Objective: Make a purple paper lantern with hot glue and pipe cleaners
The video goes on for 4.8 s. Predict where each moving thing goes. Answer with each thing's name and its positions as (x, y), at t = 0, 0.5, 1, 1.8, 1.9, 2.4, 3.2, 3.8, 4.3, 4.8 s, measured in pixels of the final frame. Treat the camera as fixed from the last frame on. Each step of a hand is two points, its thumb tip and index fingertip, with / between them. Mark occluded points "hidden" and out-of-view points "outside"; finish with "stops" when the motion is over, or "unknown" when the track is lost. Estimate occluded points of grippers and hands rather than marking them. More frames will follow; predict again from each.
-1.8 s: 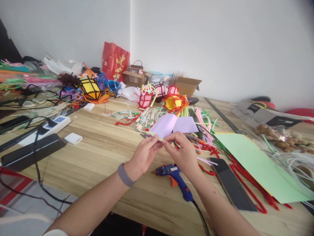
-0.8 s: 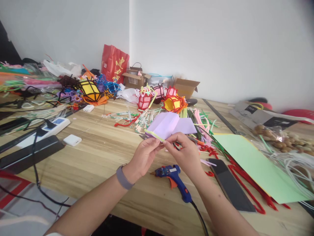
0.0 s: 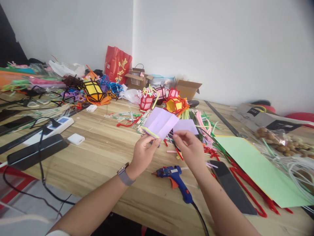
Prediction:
purple paper lantern with yellow-green pipe cleaner rim: (160, 123) (171, 130) (174, 140) (166, 129) (167, 128) (169, 128) (170, 132) (168, 137) (172, 137) (174, 135)
left hand: (161, 140)/(163, 141) (166, 146)/(169, 148) (160, 136)/(166, 139) (160, 137)/(158, 138) (161, 138)/(160, 137) (163, 143)/(160, 139) (162, 142)/(155, 136) (160, 141)/(153, 137) (163, 143)/(162, 140) (165, 145)/(165, 141)
right hand: (174, 135)/(174, 134) (187, 130)/(184, 132) (184, 130)/(184, 135) (163, 143)/(161, 143) (163, 143)/(161, 143) (162, 143)/(162, 143) (163, 144)/(162, 143) (165, 143)/(163, 141) (168, 144)/(164, 144) (171, 145)/(165, 145)

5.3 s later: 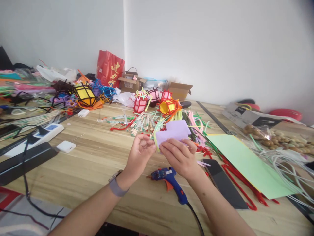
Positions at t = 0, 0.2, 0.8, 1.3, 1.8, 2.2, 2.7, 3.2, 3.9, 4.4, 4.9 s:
purple paper lantern with yellow-green pipe cleaner rim: (168, 137) (166, 139) (162, 139) (161, 134) (163, 135) (164, 141) (164, 143) (162, 139) (163, 136) (165, 135) (166, 141)
left hand: (155, 144)/(150, 140) (153, 139)/(147, 137) (150, 139)/(143, 136) (150, 138)/(142, 137) (153, 142)/(147, 137) (151, 141)/(147, 138) (151, 140)/(149, 138) (153, 142)/(148, 139) (154, 143)/(147, 141) (152, 142)/(144, 141) (152, 141)/(146, 140)
right hand: (165, 150)/(158, 151) (164, 152)/(157, 152) (159, 152)/(154, 151) (154, 147)/(155, 148) (156, 149)/(154, 145) (174, 135)/(174, 123) (169, 140)/(166, 134) (157, 147)/(156, 147) (156, 147)/(156, 149) (156, 150)/(151, 148) (173, 134)/(170, 140)

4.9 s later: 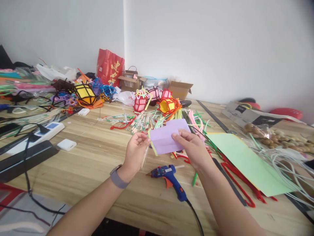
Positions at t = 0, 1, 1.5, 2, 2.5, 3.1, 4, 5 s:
purple paper lantern with yellow-green pipe cleaner rim: (166, 140) (160, 124) (146, 129) (141, 183) (169, 136) (163, 128) (151, 127) (145, 125)
blue hot glue gun: (168, 176) (168, 176) (168, 176) (168, 176) (168, 176) (168, 176) (168, 176) (202, 168)
left hand: (152, 139)/(146, 138) (150, 133)/(145, 133) unknown
right hand: (172, 132)/(169, 138) (156, 147)/(158, 145) (159, 152)/(156, 151) (169, 156)/(166, 164) (195, 124)/(192, 126) (161, 141)/(160, 143) (173, 143)/(171, 134) (195, 178)/(189, 173)

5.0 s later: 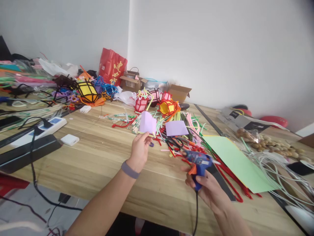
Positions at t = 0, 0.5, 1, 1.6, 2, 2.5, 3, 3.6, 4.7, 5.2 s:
purple paper lantern with yellow-green pipe cleaner rim: (148, 124) (147, 124) (146, 124) (153, 127) stops
blue hot glue gun: (200, 163) (184, 144) (186, 143) (185, 151) stops
left hand: (149, 133)/(148, 133) (149, 133)/(148, 134) (148, 132)/(147, 134) (157, 137)/(155, 140) (159, 138)/(158, 142) (158, 138)/(156, 144) (159, 138)/(157, 144) stops
right hand: (192, 173)/(187, 169) (184, 156)/(179, 145) (186, 160)/(182, 148) (180, 152)/(178, 156) (179, 152)/(177, 156) (177, 151)/(174, 158) (177, 151)/(175, 158) (177, 151)/(176, 159) stops

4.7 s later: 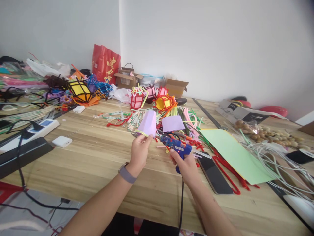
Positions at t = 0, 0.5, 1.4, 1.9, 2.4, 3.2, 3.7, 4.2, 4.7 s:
purple paper lantern with yellow-green pipe cleaner rim: (148, 125) (148, 124) (150, 124) (152, 124) (138, 120) (141, 119) (151, 124) (154, 126) (155, 127)
blue hot glue gun: (178, 147) (179, 147) (179, 147) (178, 148) (177, 147) (170, 164) stops
left hand: (153, 135)/(152, 140) (154, 135)/(153, 141) (153, 135)/(151, 139) (152, 135)/(149, 138) (138, 128)/(136, 130) (140, 128)/(138, 129) (148, 134)/(147, 133) (150, 134)/(150, 135) (152, 134)/(152, 136)
right hand: (170, 148)/(173, 155) (170, 149)/(172, 153) (171, 149)/(172, 153) (170, 149)/(172, 154) (176, 154)/(172, 149) (175, 179)/(168, 169) (157, 141)/(157, 143) (158, 139)/(156, 140) (159, 139)/(154, 139)

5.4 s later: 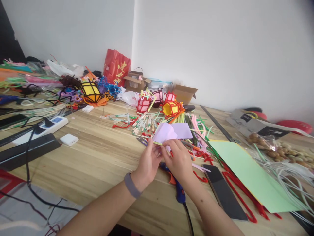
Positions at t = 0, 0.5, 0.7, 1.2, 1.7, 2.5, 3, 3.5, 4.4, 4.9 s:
left hand: (152, 136)/(161, 140) (155, 143)/(167, 146) (161, 146)/(165, 154) (154, 138)/(159, 133) (153, 135)/(158, 129) (152, 135)/(156, 130) (151, 135)/(156, 131) (151, 136)/(156, 132) (155, 138)/(160, 132) (151, 137)/(157, 131)
right hand: (163, 146)/(162, 147) (166, 145)/(169, 148) (167, 144)/(170, 147) (169, 146)/(169, 148) (169, 151)/(165, 152) (170, 146)/(167, 148) (168, 149)/(164, 150) (168, 148)/(163, 149) (168, 151)/(172, 150) (166, 148)/(164, 149)

